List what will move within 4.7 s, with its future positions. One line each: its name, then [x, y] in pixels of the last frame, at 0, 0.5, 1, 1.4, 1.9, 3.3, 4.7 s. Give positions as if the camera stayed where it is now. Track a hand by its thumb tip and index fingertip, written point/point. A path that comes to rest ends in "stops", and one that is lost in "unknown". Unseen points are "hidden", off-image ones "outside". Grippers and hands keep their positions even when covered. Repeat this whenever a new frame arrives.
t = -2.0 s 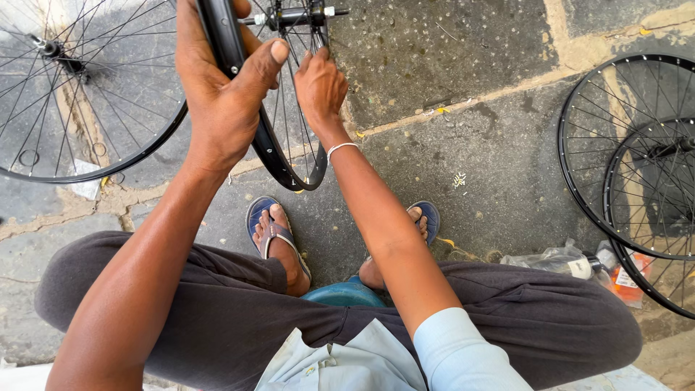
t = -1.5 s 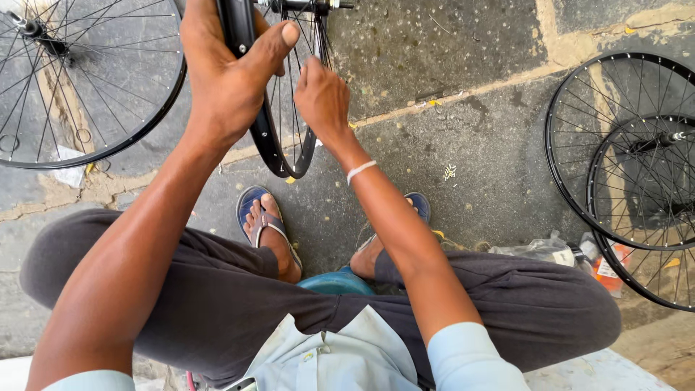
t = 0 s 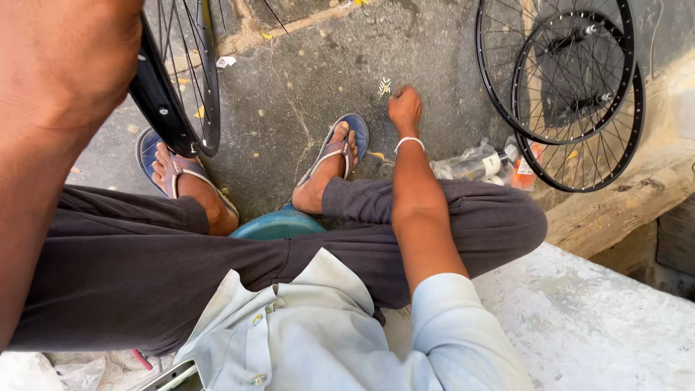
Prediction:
right hand: [395, 96]/[399, 94] [363, 6]/[363, 10] outside outside outside outside outside

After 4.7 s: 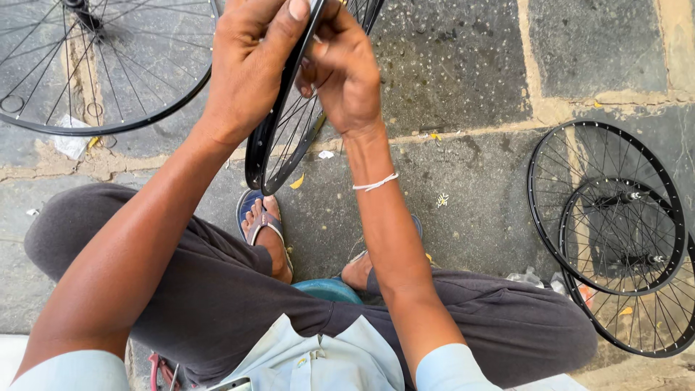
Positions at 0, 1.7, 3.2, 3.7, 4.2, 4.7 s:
black spoked bicycle wheel: [304, 65] [313, 139] [292, 59] [293, 61] [295, 64] [317, 66]
left hand: [299, 3]/[307, 21] [348, 99]/[350, 87] [300, 34]/outside [289, 37]/outside [290, 37]/outside [334, 98]/[306, 80]
right hand: [313, 38]/[302, 25] [434, 193]/[438, 190] [313, 50]/[294, 41] [311, 52]/[291, 33] [304, 51]/[285, 29] [345, 91]/[341, 86]

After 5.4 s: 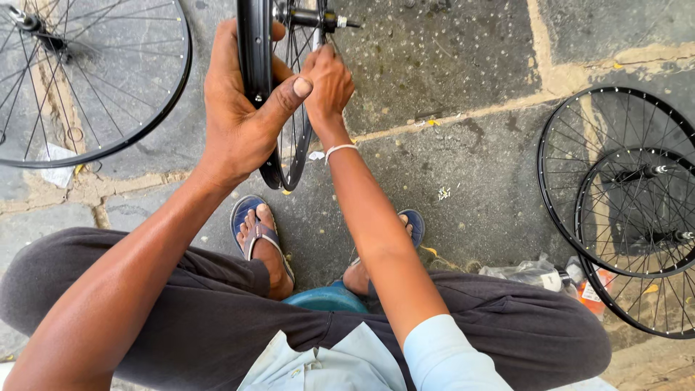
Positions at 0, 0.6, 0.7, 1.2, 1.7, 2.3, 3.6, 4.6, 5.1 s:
black spoked bicycle wheel: [277, 54] [265, 57] [269, 58] [265, 57] [268, 49] [258, 61] [259, 68] [290, 101] hidden
left hand: [311, 83]/[274, 43] [298, 72]/[259, 36] [301, 73]/[264, 40] [298, 71]/[262, 40] [300, 66]/[262, 37] [289, 62]/[250, 28] [288, 72]/[252, 30] [329, 98]/[299, 69] unknown
right hand: [315, 50]/[323, 60] [316, 68]/[319, 65] [306, 63]/[313, 59] [307, 56]/[316, 61] [308, 51]/[315, 59] [317, 62]/[316, 58] [319, 79]/[323, 84] [341, 71]/[333, 60] [455, 156]/[460, 154]

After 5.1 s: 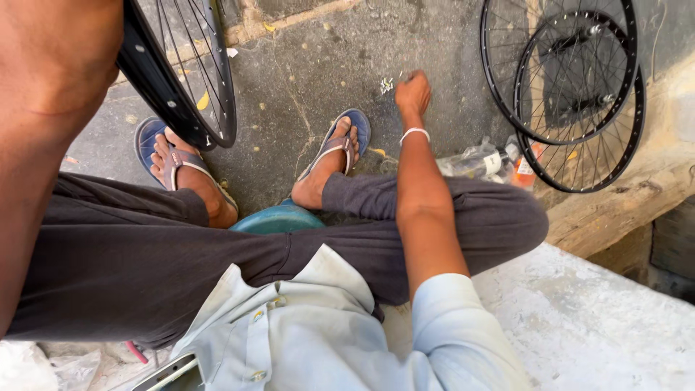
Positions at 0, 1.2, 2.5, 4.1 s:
black spoked bicycle wheel: hidden outside [111, 11] [192, 44]
right hand: [407, 76]/[412, 72] outside outside [402, 86]/[408, 88]

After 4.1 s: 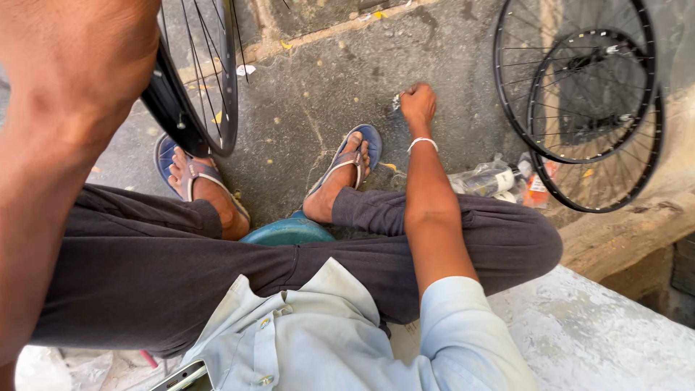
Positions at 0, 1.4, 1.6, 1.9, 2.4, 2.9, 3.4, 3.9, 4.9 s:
black spoked bicycle wheel: [195, 60] [103, 13] [108, 2] [100, 4] [109, 6] outside outside outside outside
left hand: outside [237, 5]/outside [239, 18]/outside [206, 16]/outside outside outside outside outside outside
right hand: [404, 93]/[410, 94] outside outside outside outside outside outside outside outside

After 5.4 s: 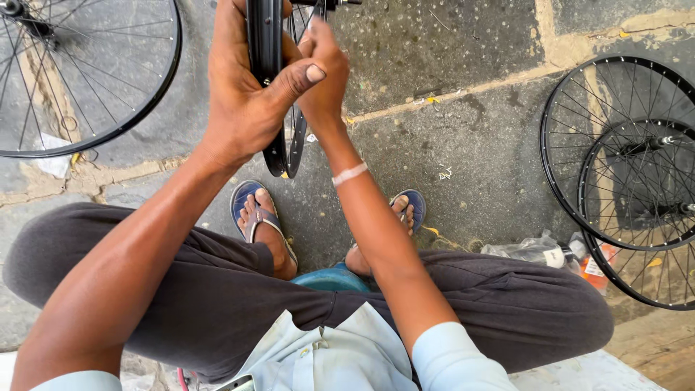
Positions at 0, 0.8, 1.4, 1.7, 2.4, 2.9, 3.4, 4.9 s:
black spoked bicycle wheel: [282, 43] [287, 40] [283, 97] [285, 147] [266, 73] [233, 96] [219, 96] [237, 92]
left hand: [326, 66]/[280, 11] [322, 69]/[280, 27] [313, 91]/[295, 65] [277, 92]/[269, 109] [312, 80]/[270, 51] [311, 86]/[268, 49] [291, 80]/[274, 63] [216, 11]/[240, 16]
right hand: [294, 36]/[306, 36] [319, 25]/[325, 39] [344, 67]/[340, 58] [467, 131]/[470, 131] [420, 81]/[418, 81] [270, 62]/[265, 48] [251, 72]/[189, 25] [266, 31]/[244, 40]

